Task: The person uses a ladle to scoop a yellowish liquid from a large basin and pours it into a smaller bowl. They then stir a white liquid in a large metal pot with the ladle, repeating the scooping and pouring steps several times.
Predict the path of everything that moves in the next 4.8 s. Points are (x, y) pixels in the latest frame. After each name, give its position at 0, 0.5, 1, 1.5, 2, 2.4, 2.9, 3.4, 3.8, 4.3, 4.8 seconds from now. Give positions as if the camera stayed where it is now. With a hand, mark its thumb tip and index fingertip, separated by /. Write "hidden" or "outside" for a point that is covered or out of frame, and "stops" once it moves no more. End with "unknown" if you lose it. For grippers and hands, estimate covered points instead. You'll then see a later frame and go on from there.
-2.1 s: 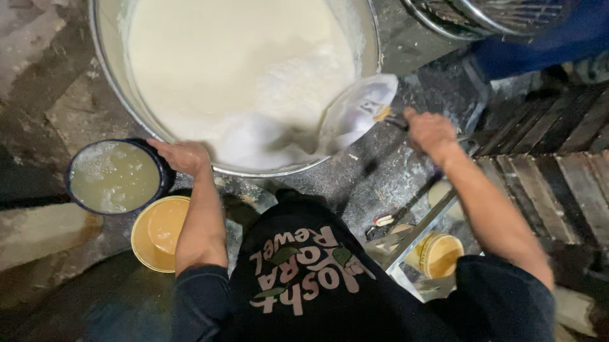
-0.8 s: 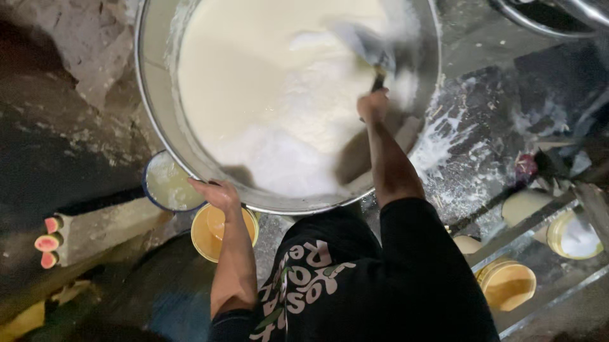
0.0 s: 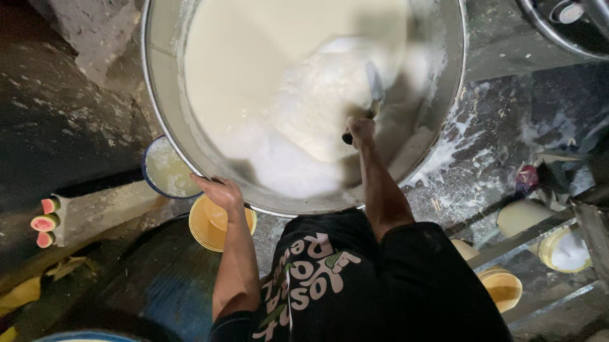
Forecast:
wide metal ladle with black handle: (374, 87) (307, 55) (238, 74) (244, 120) (300, 149) (348, 157) (412, 159) (549, 164) (423, 58) (392, 68) (382, 84)
left hand: (216, 179)/(191, 174) (213, 181)/(188, 176) (211, 174)/(188, 172) (214, 170)/(190, 167) (219, 166)/(193, 164) (218, 161)/(188, 157) (224, 161)/(194, 157) (221, 160)/(192, 158) (219, 162)/(193, 160) (216, 165)/(189, 165) (214, 169)/(190, 166)
right hand: (351, 118)/(350, 124) (306, 96)/(313, 98) (264, 110)/(272, 94) (279, 149)/(282, 130) (334, 176)/(337, 160) (385, 183)/(389, 170) (480, 187)/(475, 172) outside (479, 116)/(499, 100) (377, 114)/(382, 113) (358, 123)/(358, 128)

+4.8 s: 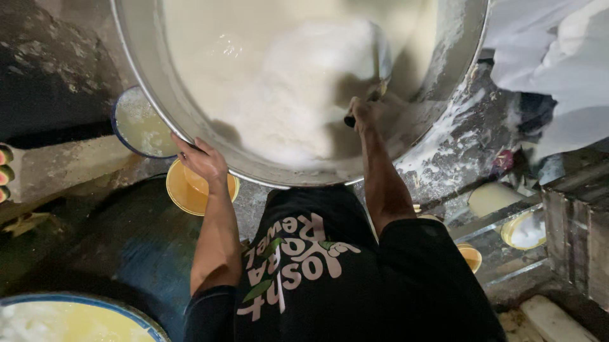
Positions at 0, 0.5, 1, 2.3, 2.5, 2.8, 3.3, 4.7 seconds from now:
wide metal ladle with black handle: (382, 62) (333, 32) (253, 35) (319, 136) (341, 151) (386, 152) (478, 160) (388, 72)
right hand: (353, 102)/(353, 107) (320, 77)/(327, 78) (277, 81)/(286, 68) (356, 168)/(362, 154) (388, 179)/(391, 165) (437, 184)/(438, 170) (608, 219)/(593, 194) (354, 115)/(356, 115)

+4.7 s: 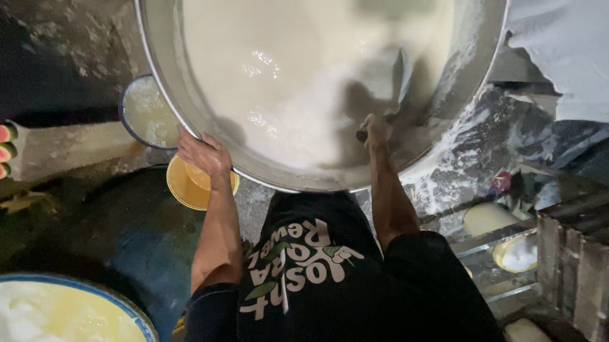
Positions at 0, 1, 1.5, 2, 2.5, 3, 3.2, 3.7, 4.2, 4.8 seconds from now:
wide metal ladle with black handle: (402, 81) (317, 33) (253, 54) (257, 100) (313, 125) (373, 145) (393, 148) (503, 174) (446, 48) (420, 51)
left hand: (205, 133)/(178, 126) (208, 141)/(181, 133) (203, 138)/(178, 132) (206, 132)/(177, 127) (209, 128)/(182, 124) (212, 128)/(184, 124) (213, 127)/(185, 121) (208, 120)/(180, 114) (210, 127)/(183, 120) (205, 128)/(177, 121)
right hand: (364, 119)/(366, 120) (312, 81)/(320, 83) (283, 95)/(293, 73) (292, 136)/(295, 117) (343, 162)/(352, 147) (420, 181)/(425, 164) (449, 186)/(454, 173) (603, 237)/(594, 232) (502, 116)/(510, 112) (380, 88)/(383, 95)

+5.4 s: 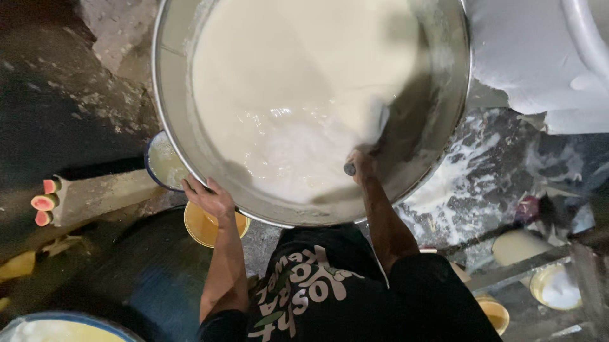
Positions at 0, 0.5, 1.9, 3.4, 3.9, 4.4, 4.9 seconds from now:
wide metal ladle with black handle: (379, 123) (341, 92) (273, 141) (496, 229) (411, 57) outside (257, 39)
left hand: (209, 178)/(188, 175) (209, 178)/(189, 176) (217, 173)/(194, 168) (224, 161)/(200, 158) (219, 164)/(198, 162) (214, 172)/(196, 170) (211, 179)/(194, 174)
right hand: (353, 151)/(353, 155) (326, 126)/(329, 132) (303, 173)/(306, 155) (584, 293)/(577, 273) (470, 150)/(474, 147) (317, 58)/(333, 45) (283, 76)/(294, 57)

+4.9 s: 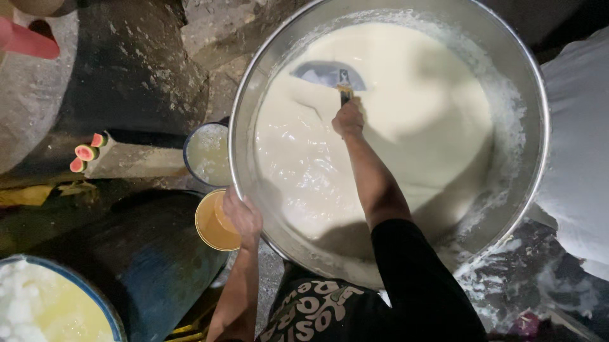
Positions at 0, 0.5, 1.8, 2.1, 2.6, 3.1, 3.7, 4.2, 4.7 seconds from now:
wide metal ladle with black handle: (330, 76) (327, 124) (455, 167) (462, 102) (389, 133) (313, 154) (400, 44) (350, 65) (324, 108)
right hand: (341, 116)/(357, 103) (340, 159)/(350, 146) (485, 236)/(501, 227) (448, 156)/(481, 148) (386, 167)/(398, 163) (331, 204)/(339, 198) (386, 118)/(403, 111) (360, 100)/(371, 93) (330, 125)/(333, 121)

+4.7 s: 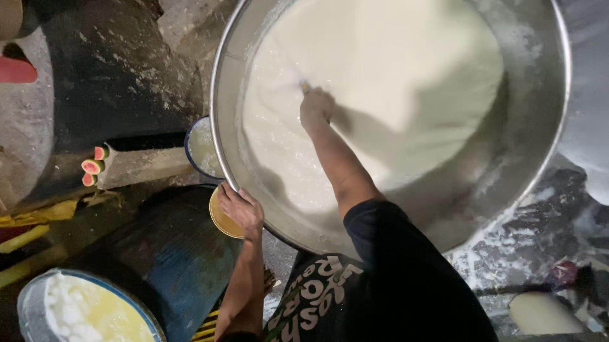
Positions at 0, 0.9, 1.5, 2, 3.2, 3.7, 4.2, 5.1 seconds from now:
wide metal ladle with black handle: (303, 84) (398, 148) (382, 126) (112, 157) (164, 280) (154, 278) (151, 252) (355, 104)
left hand: (240, 187)/(224, 182) (236, 183)/(226, 182) (247, 239)/(244, 235) (264, 302)/(271, 295) outside outside outside (223, 274)/(220, 274)
right hand: (312, 101)/(315, 95) (408, 174)/(412, 165) (453, 210)/(453, 195) (240, 213)/(238, 203) (202, 277)/(206, 264) (202, 293)/(208, 273) (222, 285)/(226, 272) (366, 170)/(368, 174)

